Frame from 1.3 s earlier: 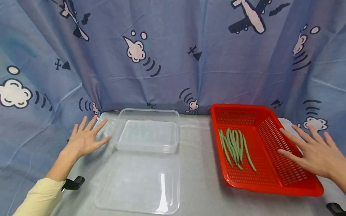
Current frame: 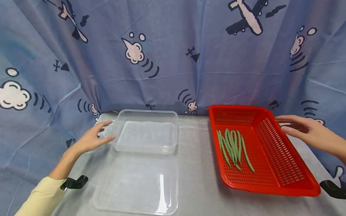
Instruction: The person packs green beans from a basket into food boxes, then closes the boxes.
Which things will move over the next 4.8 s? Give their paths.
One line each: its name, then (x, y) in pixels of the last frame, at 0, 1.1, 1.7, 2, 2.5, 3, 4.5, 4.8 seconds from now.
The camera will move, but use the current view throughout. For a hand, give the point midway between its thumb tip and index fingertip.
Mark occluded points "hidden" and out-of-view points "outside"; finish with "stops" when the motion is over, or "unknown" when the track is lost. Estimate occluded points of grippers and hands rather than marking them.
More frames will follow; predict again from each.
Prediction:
right hand: (282, 125) (250, 120) (247, 125) (246, 128) (243, 132) (242, 135) (245, 130) (244, 125)

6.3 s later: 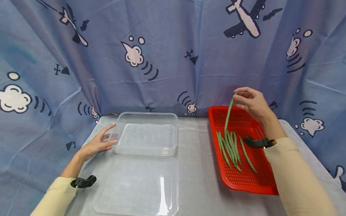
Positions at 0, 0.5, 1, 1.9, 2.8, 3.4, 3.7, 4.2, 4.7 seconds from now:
green bean: (228, 115) (206, 107) (178, 114) (160, 131) (158, 136) stops
right hand: (239, 95) (215, 89) (186, 95) (164, 114) (197, 98) (225, 109) (235, 119) (235, 130) (232, 134)

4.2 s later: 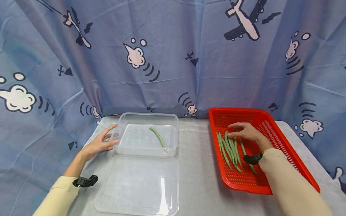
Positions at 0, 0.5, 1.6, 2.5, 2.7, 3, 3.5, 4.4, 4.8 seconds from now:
green bean: (229, 148) (229, 148) (232, 131) (220, 116) (216, 116) (205, 112) (184, 115) (166, 127) (163, 129)
right hand: (235, 131) (232, 135) (240, 117) (227, 101) (221, 100) (210, 98) (189, 100) (171, 112) (169, 114)

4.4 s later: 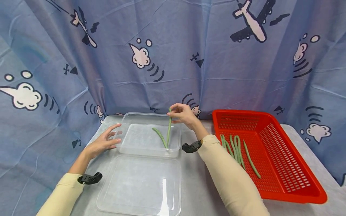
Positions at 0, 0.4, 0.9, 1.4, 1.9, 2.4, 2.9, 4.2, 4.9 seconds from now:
green bean: (169, 128) (166, 130) (168, 137) stops
green bean: (250, 160) (250, 160) (250, 160) (250, 160) (250, 160) (250, 160) (250, 160) (250, 156) (251, 147)
right hand: (175, 113) (173, 114) (187, 106) (218, 106) (238, 118) (249, 131) (249, 140) (249, 140) (252, 129)

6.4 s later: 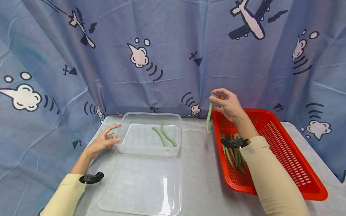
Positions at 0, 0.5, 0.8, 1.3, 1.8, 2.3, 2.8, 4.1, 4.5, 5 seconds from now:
green bean: (209, 114) (192, 119) (183, 121) (172, 124) (163, 131) (151, 138) stops
right hand: (216, 96) (198, 101) (189, 104) (180, 107) (168, 115) (169, 116) (195, 103) (243, 127) (245, 132) (242, 137)

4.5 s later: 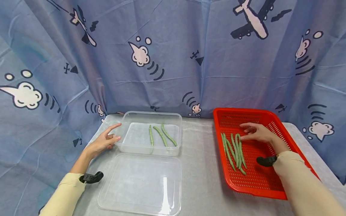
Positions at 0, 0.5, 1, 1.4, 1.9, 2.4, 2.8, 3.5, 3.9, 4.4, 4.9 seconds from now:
green bean: (241, 150) (241, 150) (241, 149) (241, 148) (244, 139) (244, 132) (239, 124) (214, 114) (198, 114) (182, 118) (174, 120)
right hand: (246, 133) (243, 137) (244, 137) (246, 136) (250, 124) (252, 116) (247, 108) (223, 97) (205, 100) (189, 102) (180, 104)

